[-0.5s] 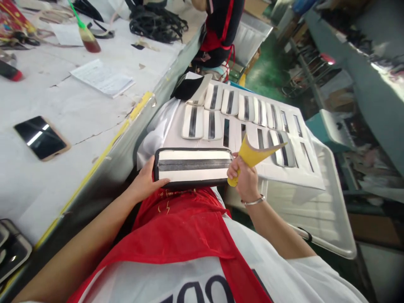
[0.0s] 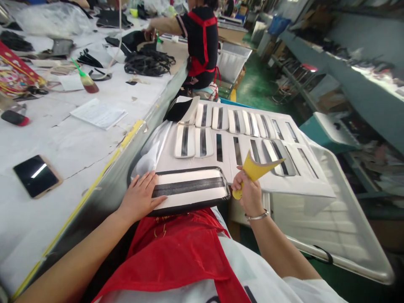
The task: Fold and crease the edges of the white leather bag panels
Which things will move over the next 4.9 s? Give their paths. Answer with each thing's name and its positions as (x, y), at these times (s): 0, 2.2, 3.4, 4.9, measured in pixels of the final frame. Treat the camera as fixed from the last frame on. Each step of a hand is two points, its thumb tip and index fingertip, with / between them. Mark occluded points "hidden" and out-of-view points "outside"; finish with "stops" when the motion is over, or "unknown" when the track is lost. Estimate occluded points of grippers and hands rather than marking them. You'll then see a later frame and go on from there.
yellow plastic scraper: (254, 171) (245, 157) (220, 144) (203, 145)
left hand: (165, 196)/(159, 176) (216, 176)/(218, 168) (204, 175)/(201, 167) (150, 172)/(153, 174)
right hand: (239, 171)/(240, 169) (233, 156)/(232, 156) (211, 149)/(212, 147) (193, 149)/(196, 150)

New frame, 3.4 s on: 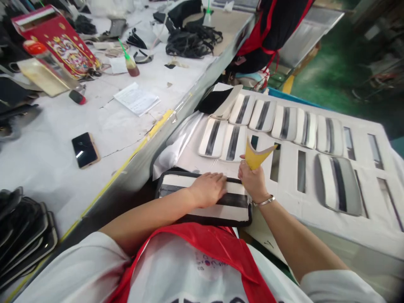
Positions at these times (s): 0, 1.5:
yellow plastic scraper: (256, 157) (232, 156)
left hand: (224, 189)/(224, 178) (167, 172)/(171, 172)
right hand: (241, 162)/(243, 158) (218, 158)/(221, 159)

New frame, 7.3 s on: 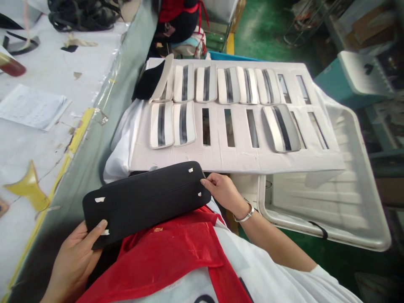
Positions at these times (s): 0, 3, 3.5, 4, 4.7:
black leather base panel with metal feet: (146, 202) (142, 202) (165, 195) (133, 199) (143, 197)

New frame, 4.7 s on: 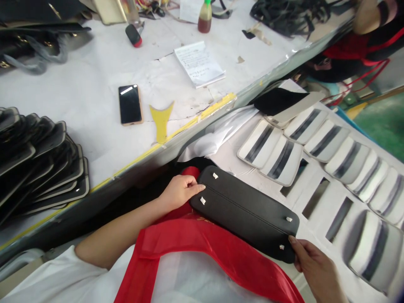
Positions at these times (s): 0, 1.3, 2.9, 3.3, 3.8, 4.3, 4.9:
black leather base panel with metal feet: (245, 212) (244, 214) (246, 216) (258, 227) (266, 229) stops
right hand: (287, 237)/(290, 251) (287, 237)/(292, 252) (300, 242)/(301, 258) (305, 246)/(302, 260) (302, 245)/(300, 257) (310, 271)/(301, 280) (311, 257)/(302, 269)

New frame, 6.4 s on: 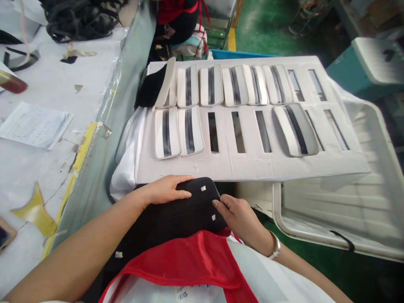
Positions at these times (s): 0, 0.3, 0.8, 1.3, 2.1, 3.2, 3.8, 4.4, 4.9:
black leather base panel with metal feet: (167, 219) (171, 218) (176, 214) (178, 216) (178, 222) (177, 226) (175, 218) (175, 218) (163, 219)
left hand: (192, 194)/(198, 180) (214, 179)/(216, 181) (215, 187)/(217, 182) (216, 185)/(217, 182) (220, 199)/(219, 190) (216, 200)/(216, 181) (212, 187)/(213, 181) (208, 184)/(214, 183) unknown
right hand: (215, 202)/(228, 213) (216, 200)/(228, 212) (217, 201)/(228, 213) (221, 209)/(228, 222) (223, 216)/(231, 230) (224, 223)/(229, 237) (227, 202)/(231, 208) (210, 185)/(210, 185) (179, 193)/(179, 178)

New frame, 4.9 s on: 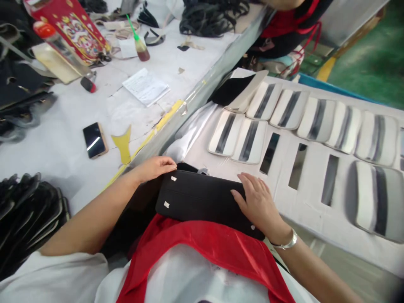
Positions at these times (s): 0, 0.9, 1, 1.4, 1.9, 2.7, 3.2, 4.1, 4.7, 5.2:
black leather base panel with metal feet: (210, 202) (186, 200) (186, 200) (189, 202) (186, 199) (195, 212) (206, 209) (205, 202) (210, 204) (203, 194)
right hand: (235, 189)/(238, 176) (164, 173)/(167, 176) (164, 174)/(167, 176) (162, 178)/(168, 178) (160, 180)/(171, 175) (153, 192)/(156, 168) (185, 207)/(190, 181) (235, 205)/(245, 186) (250, 200)/(251, 194) unknown

